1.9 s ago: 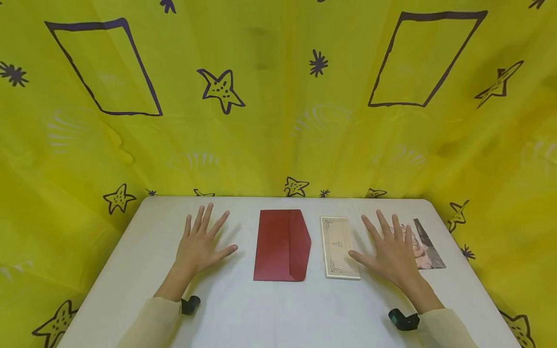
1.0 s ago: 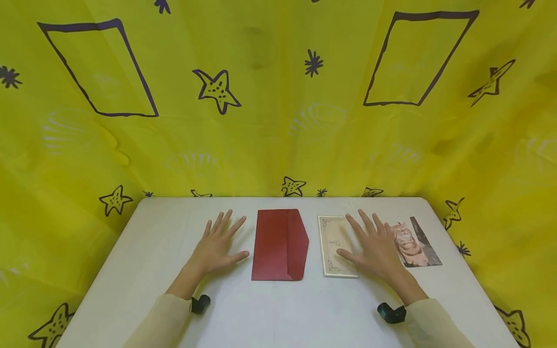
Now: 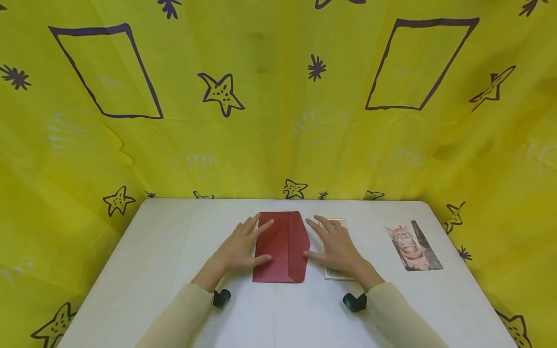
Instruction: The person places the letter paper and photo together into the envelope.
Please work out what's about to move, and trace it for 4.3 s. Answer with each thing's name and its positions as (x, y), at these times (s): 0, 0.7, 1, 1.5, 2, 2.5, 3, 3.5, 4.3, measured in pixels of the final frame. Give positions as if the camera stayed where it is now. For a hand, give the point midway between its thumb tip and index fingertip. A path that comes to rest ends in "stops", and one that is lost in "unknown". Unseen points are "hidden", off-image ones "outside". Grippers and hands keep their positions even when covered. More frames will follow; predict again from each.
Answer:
left hand: (276, 240) (286, 245) (292, 246) (291, 249) (290, 251) (290, 250) (289, 249) (286, 250) (291, 247)

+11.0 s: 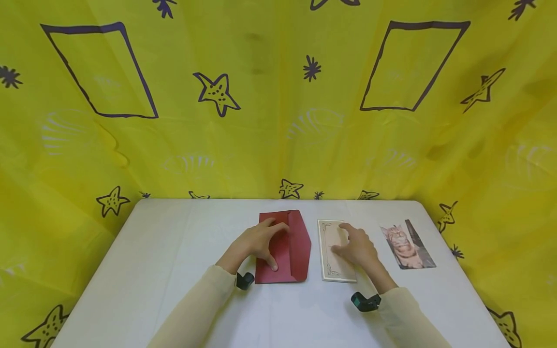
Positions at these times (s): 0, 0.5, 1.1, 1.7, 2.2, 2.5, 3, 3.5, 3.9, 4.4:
folded cream letter paper: (337, 250) (337, 250) (334, 250) (335, 247) (329, 241) (323, 238) (315, 235) (306, 244) (303, 246) (298, 245)
right hand: (342, 238) (341, 240) (344, 241) (347, 239) (341, 231) (337, 228) (329, 228) (319, 235) (316, 237) (309, 237)

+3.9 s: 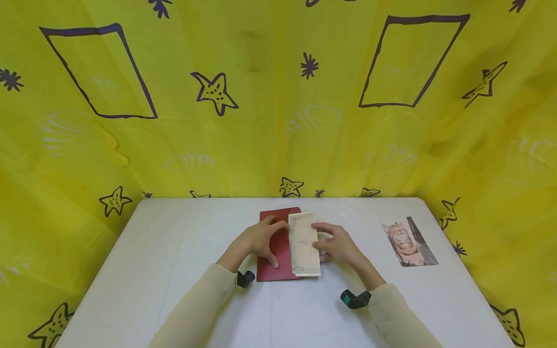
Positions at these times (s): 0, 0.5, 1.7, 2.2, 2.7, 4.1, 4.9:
folded cream letter paper: (303, 245) (298, 244) (294, 241) (293, 241) stops
right hand: (316, 235) (309, 235) (297, 231) (293, 231) stops

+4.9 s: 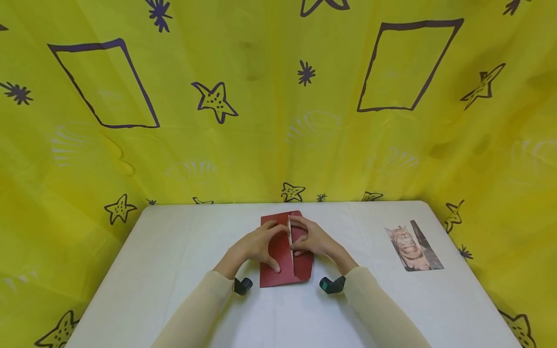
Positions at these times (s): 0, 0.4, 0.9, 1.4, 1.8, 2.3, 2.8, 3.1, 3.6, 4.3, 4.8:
right hand: (294, 233) (298, 233) (309, 230) (329, 227) (354, 224) (386, 222) (412, 226) (418, 228) (420, 233) (421, 240) (422, 238)

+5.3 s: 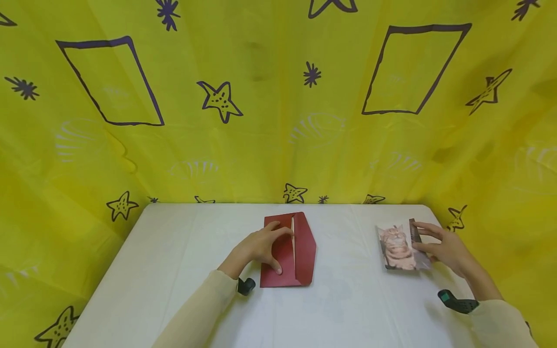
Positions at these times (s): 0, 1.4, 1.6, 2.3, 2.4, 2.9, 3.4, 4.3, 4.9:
cat photo: (403, 246) (337, 233) (330, 234) (312, 242) (312, 242) (305, 243) (301, 244) (299, 244) (297, 244)
right hand: (418, 235) (352, 220) (345, 221) (326, 229) (325, 229) (316, 230) (306, 233) (299, 234) (298, 233)

